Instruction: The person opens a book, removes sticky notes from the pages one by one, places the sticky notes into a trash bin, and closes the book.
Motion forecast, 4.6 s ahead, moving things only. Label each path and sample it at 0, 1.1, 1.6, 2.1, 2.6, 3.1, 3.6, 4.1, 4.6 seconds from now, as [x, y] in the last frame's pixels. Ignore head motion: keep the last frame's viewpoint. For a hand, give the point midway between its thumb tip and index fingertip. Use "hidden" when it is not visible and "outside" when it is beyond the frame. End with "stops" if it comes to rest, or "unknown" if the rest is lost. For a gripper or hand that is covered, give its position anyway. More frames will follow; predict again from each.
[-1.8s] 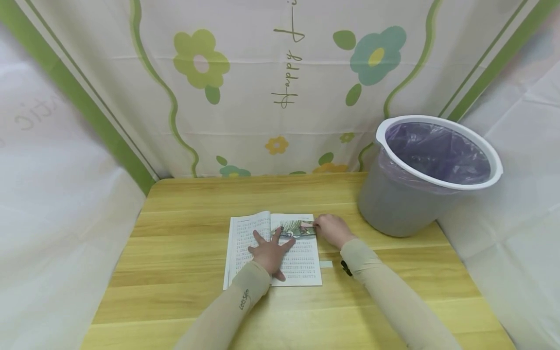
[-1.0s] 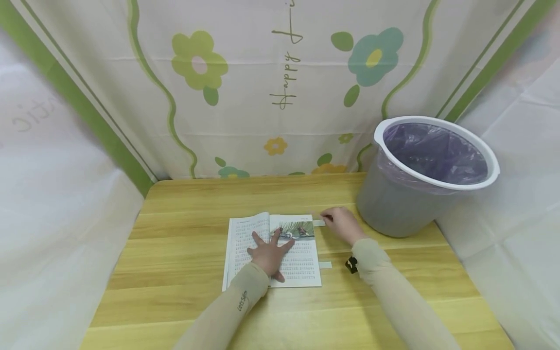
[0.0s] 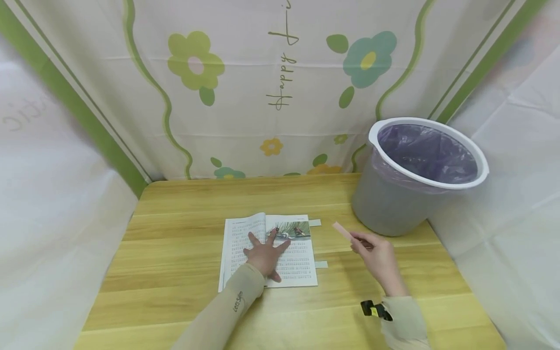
pink sticky note strip: [343, 231] [432, 190] [444, 147] [433, 144] hidden hidden hidden hidden hidden
right hand: [353, 240] [444, 197] [465, 153] [449, 147] [444, 146] [410, 187] [328, 258] [313, 262] [314, 260]

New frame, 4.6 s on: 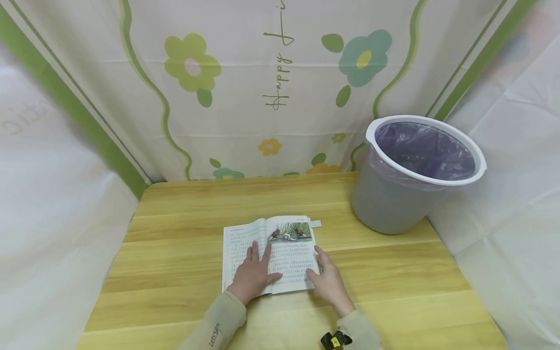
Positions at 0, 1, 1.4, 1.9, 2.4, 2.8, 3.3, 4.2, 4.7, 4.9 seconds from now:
pale green square sticky note: hidden hidden hidden hidden [271, 239] [271, 239] [271, 239] [301, 254] [296, 253] [294, 251]
left hand: [274, 262] [273, 261] [266, 252] [257, 244] [238, 239] [223, 241] [258, 254] [288, 268] unknown
right hand: [313, 259] [318, 253] [312, 251] [299, 250] [284, 254] [298, 251] [313, 259] [309, 260] [296, 264] [295, 263]

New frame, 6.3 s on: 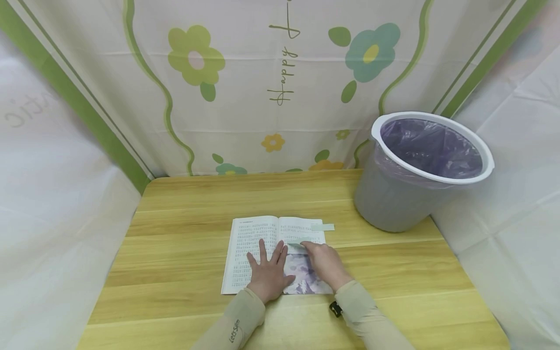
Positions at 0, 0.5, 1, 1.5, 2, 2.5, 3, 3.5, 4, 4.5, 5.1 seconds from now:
pale green square sticky note: [298, 246] [301, 244] [304, 241] [309, 236] [316, 232] [333, 223] [367, 214] [417, 179] [436, 143] [430, 138] hidden
right hand: [304, 249] [305, 246] [308, 242] [315, 235] [321, 230] [337, 222] [366, 214] [419, 178] [448, 142] [439, 139] [428, 152]

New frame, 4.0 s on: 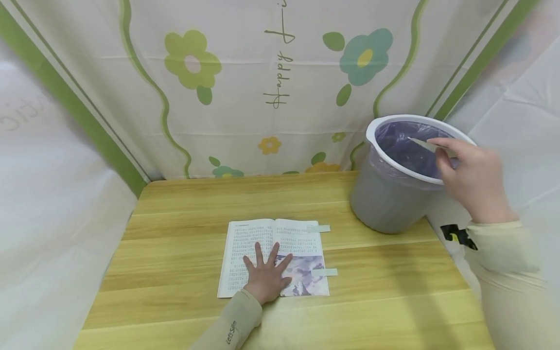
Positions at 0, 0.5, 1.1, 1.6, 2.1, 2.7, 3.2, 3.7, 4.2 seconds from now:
right hand: [439, 145] [432, 142] [421, 153] [425, 142] [420, 145] [382, 199] [354, 237] [337, 259] [324, 267]

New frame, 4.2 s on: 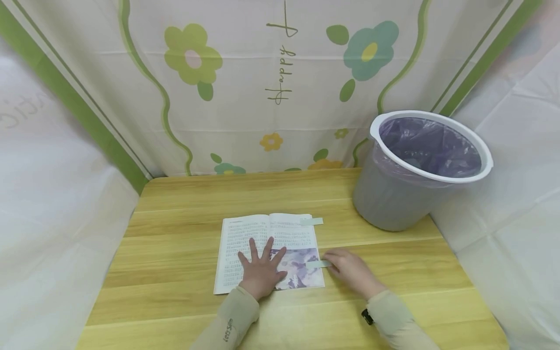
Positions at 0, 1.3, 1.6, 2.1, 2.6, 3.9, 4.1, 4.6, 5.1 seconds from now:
left hand: [286, 263] [302, 269] [302, 269] unknown

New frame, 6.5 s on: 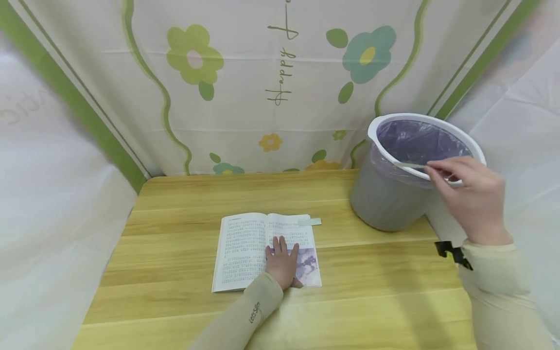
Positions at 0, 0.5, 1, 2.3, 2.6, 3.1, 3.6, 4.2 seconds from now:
pale green sticky note strip: [412, 165] [428, 138] [425, 141] hidden hidden hidden hidden hidden
right hand: [434, 166] [450, 142] [444, 146] [444, 131] [440, 136] [420, 156] [382, 188] [331, 222]

